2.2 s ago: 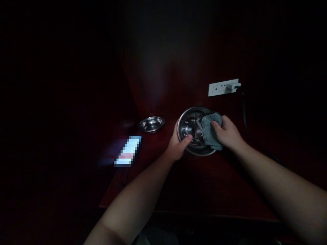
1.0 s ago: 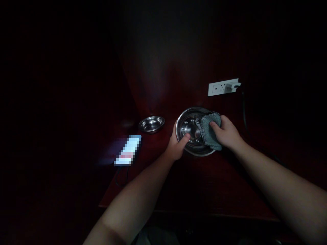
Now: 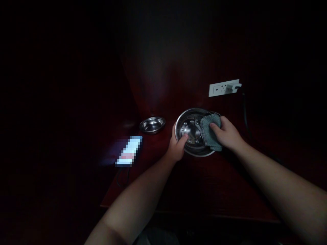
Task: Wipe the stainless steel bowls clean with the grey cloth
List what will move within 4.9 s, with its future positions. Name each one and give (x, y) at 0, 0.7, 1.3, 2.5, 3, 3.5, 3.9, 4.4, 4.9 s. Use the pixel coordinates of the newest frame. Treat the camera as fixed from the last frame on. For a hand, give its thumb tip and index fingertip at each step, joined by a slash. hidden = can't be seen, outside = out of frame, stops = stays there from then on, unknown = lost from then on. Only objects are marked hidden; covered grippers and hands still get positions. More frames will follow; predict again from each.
large stainless steel bowl: (196, 132) (194, 126) (201, 135) (200, 133) (198, 130) (205, 134) (203, 132) (205, 130) (201, 134)
grey cloth: (211, 131) (211, 129) (214, 128) (217, 129) (221, 124) (218, 128) (218, 129) (217, 119) (214, 120)
left hand: (187, 134)/(181, 122) (180, 131)/(176, 119) (186, 135)/(188, 121) (211, 166)/(209, 143) (211, 150)/(212, 145) (199, 143)/(197, 153) (193, 139)/(192, 150) (196, 139)/(197, 149) (193, 137)/(198, 148)
right hand: (210, 124)/(213, 124) (212, 122)/(215, 123) (214, 123)/(219, 123) (215, 121)/(217, 124) (219, 116)/(218, 124) (212, 119)/(209, 124) (211, 120)/(207, 123) (216, 120)/(207, 121) (212, 126)/(203, 120)

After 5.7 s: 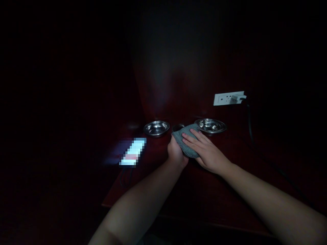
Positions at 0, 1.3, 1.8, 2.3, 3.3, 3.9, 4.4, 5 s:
large stainless steel bowl: (184, 136) (196, 140) (200, 144) (204, 147) (185, 135) (193, 133) (198, 145) (200, 146)
grey cloth: (188, 140) (215, 127) (213, 127) (210, 130) (194, 137) (214, 127) stops
left hand: (176, 132)/(184, 130) (176, 132)/(183, 134) (181, 134)/(189, 138) (185, 135)/(193, 141) (171, 132)/(179, 126) (174, 132)/(182, 129) (179, 133)/(185, 135) (180, 133)/(185, 135)
right hand: (194, 152)/(182, 140) (215, 132)/(208, 135) (212, 134)/(210, 123) (212, 138)/(206, 124) (200, 150)/(189, 137) (215, 131)/(211, 137) stops

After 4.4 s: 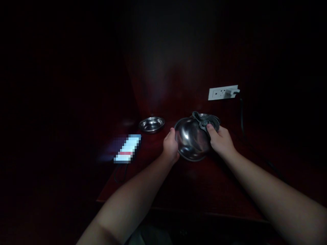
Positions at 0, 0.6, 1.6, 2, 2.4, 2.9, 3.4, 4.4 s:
large stainless steel bowl: (192, 139) (194, 140) (195, 140) (195, 141) (195, 142) (195, 142) (196, 142) (193, 131)
grey cloth: (206, 122) (206, 121) (204, 122) (204, 123) (203, 123) (203, 124) (203, 124) (193, 129)
left hand: (173, 128)/(179, 130) (174, 128)/(179, 130) (175, 128)/(181, 131) (176, 128)/(181, 131) (176, 128)/(182, 131) (176, 129)/(183, 131) (176, 129)/(184, 130) (186, 129)/(193, 125)
right hand: (207, 124)/(204, 130) (207, 125)/(204, 131) (205, 127)/(200, 123) (203, 128)/(200, 121) (203, 129)/(200, 120) (202, 129)/(200, 120) (202, 130)/(199, 120) (198, 141)/(189, 124)

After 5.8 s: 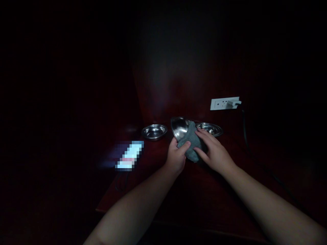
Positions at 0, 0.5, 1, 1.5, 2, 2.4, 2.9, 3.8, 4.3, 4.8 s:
large stainless steel bowl: (182, 133) (182, 131) (191, 130) (192, 133) (197, 133) (197, 138) (193, 139) (196, 139) stops
grey cloth: (191, 142) (193, 141) (203, 140) (210, 146) (210, 149) (211, 147) (203, 143) (208, 146) stops
left hand: (193, 142)/(186, 133) (196, 145)/(192, 138) (208, 158)/(208, 141) (205, 163)/(208, 140) (202, 164)/(211, 146) (208, 161)/(212, 153) (204, 155)/(203, 143) (210, 168)/(212, 149) (214, 166)/(214, 147) (211, 163)/(206, 139)
right hand: (196, 148)/(195, 132) (196, 145)/(195, 131) (206, 137)/(194, 136) (215, 135)/(201, 138) (214, 136)/(205, 139) (216, 135)/(207, 138) (206, 140)/(201, 132) (204, 143)/(205, 131) (203, 142)/(206, 127) (200, 145)/(204, 127)

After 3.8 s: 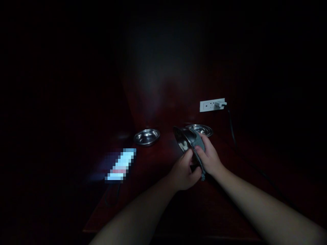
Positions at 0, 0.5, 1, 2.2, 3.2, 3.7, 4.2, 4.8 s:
grey cloth: (199, 149) (199, 147) (198, 149) (203, 145) (201, 148) (200, 149) (203, 147) (204, 144)
left hand: (202, 171)/(203, 151) (206, 168)/(204, 150) (203, 166)/(196, 142) (202, 172)/(205, 153) (203, 170)/(205, 160) (206, 168)/(203, 150) (207, 175)/(207, 155) (201, 170)/(208, 157)
right hand: (194, 146)/(195, 134) (194, 145)/(196, 130) (192, 148)/(194, 130) (200, 140)/(195, 136) (198, 145)/(195, 132) (196, 147)/(195, 132) (199, 146)/(196, 131) (203, 143)/(196, 135)

